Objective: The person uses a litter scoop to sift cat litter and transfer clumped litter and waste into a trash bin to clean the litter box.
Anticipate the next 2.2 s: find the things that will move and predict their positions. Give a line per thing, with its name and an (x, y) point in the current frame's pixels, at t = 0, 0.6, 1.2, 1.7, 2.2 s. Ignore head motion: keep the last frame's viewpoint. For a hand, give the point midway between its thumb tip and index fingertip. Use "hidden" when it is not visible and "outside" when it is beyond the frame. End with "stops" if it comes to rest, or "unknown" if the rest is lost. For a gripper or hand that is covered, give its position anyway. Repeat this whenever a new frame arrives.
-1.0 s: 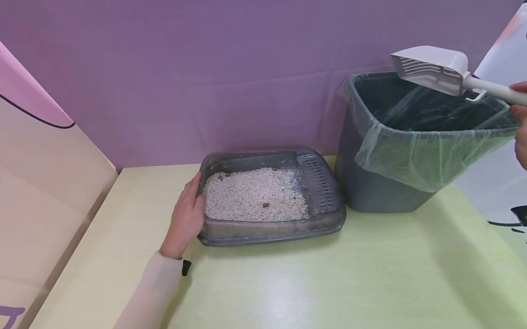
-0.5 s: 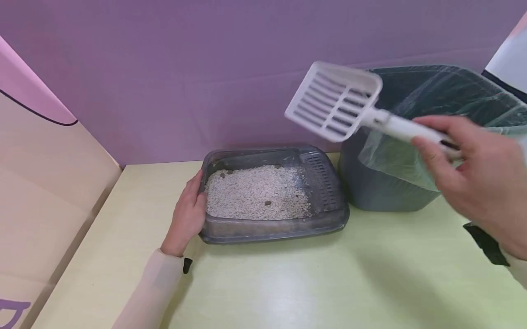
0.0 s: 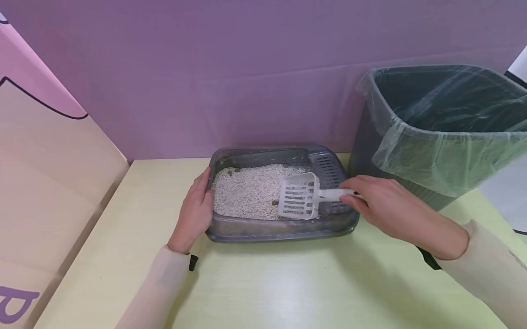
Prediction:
white slotted litter scoop: (312, 196) (297, 199) (312, 189) (279, 193) hidden
right hand: (349, 197) (336, 200) (346, 191) (313, 195) unknown

